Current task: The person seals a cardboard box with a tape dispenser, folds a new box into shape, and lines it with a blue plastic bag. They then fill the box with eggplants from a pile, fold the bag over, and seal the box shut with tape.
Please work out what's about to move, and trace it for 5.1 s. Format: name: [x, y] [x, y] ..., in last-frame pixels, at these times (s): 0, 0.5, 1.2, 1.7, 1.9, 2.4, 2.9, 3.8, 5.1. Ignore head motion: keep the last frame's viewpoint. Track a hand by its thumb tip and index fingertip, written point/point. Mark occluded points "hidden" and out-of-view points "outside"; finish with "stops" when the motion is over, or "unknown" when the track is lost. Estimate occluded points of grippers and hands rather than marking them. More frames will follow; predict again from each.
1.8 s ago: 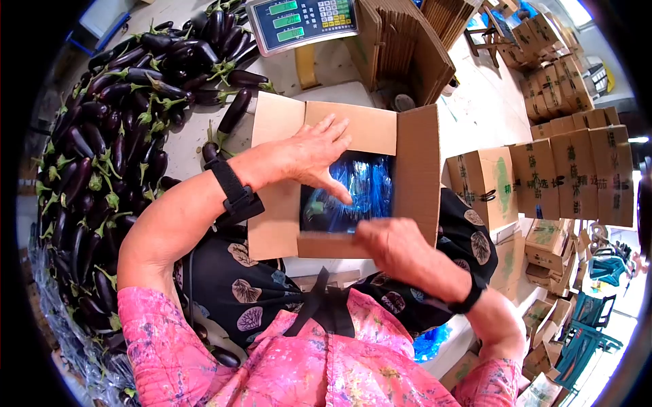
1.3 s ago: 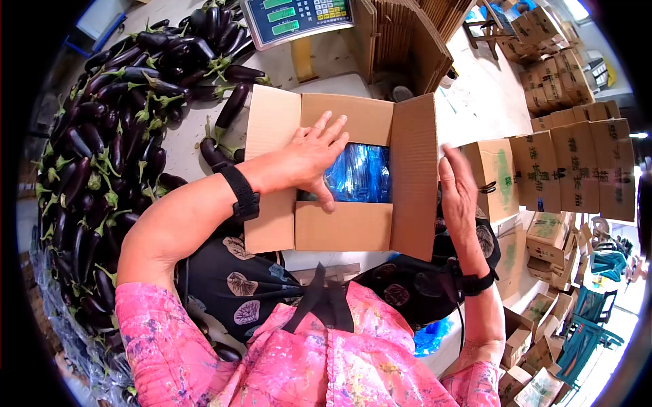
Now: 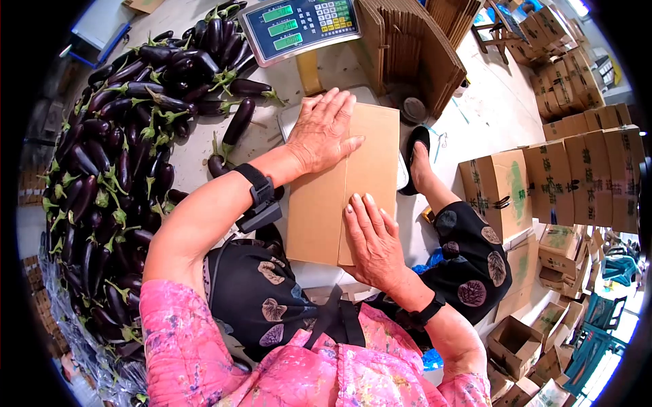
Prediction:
cardboard box with green print: [342, 183] [343, 184] [343, 182] [357, 182] [354, 182] [358, 185] [350, 186] [350, 186] [349, 179]
yellow tape dispenser: [428, 215] [428, 215] [428, 215] [438, 216] [449, 216] [460, 174] [416, 158] [350, 177] [328, 167]
left hand: [358, 139]/[352, 95] [353, 140]/[354, 101] [354, 121]/[355, 97] [389, 123]/[390, 109] [385, 120]/[386, 105] [382, 118]/[378, 102] [364, 73]/[368, 98] [240, 152]/[244, 162] [310, 172]/[309, 174]
right hand: [348, 265]/[351, 209] [350, 262]/[354, 205] [504, 221]/[510, 208] [438, 233]/[447, 218] [443, 225]/[457, 219] [448, 196]/[463, 170] [415, 190]/[433, 144] [385, 202]/[386, 164] [384, 196]/[377, 155]

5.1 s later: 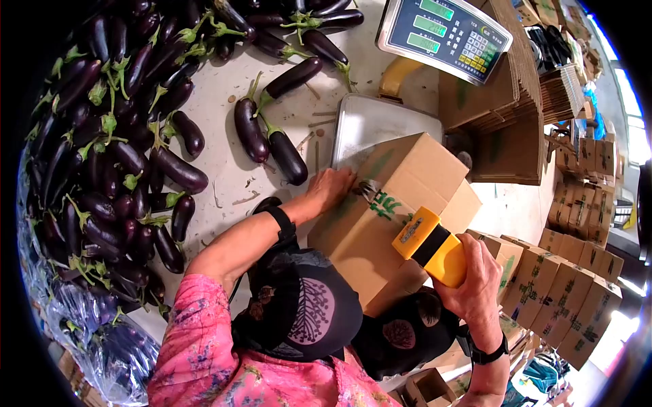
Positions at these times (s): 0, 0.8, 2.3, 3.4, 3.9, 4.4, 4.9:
cardboard box with green print: [392, 216] [445, 238] [445, 253] [425, 219] [407, 206] [424, 207] [427, 223]
yellow tape dispenser: [433, 247] [443, 250] [465, 281] [399, 179] [446, 239] [425, 240] [459, 270]
left hand: [351, 179]/[346, 179] [450, 199]/[469, 163] [453, 184]/[461, 167] [390, 135]/[392, 135] [376, 131]/[364, 120] [374, 128]/[374, 140] [391, 143]/[399, 156]
right hand: [436, 272]/[457, 237] [443, 276]/[463, 241] [454, 292]/[472, 275] [414, 211]/[430, 190] [440, 258]/[463, 245] [417, 251]/[432, 237] [445, 285]/[465, 271]

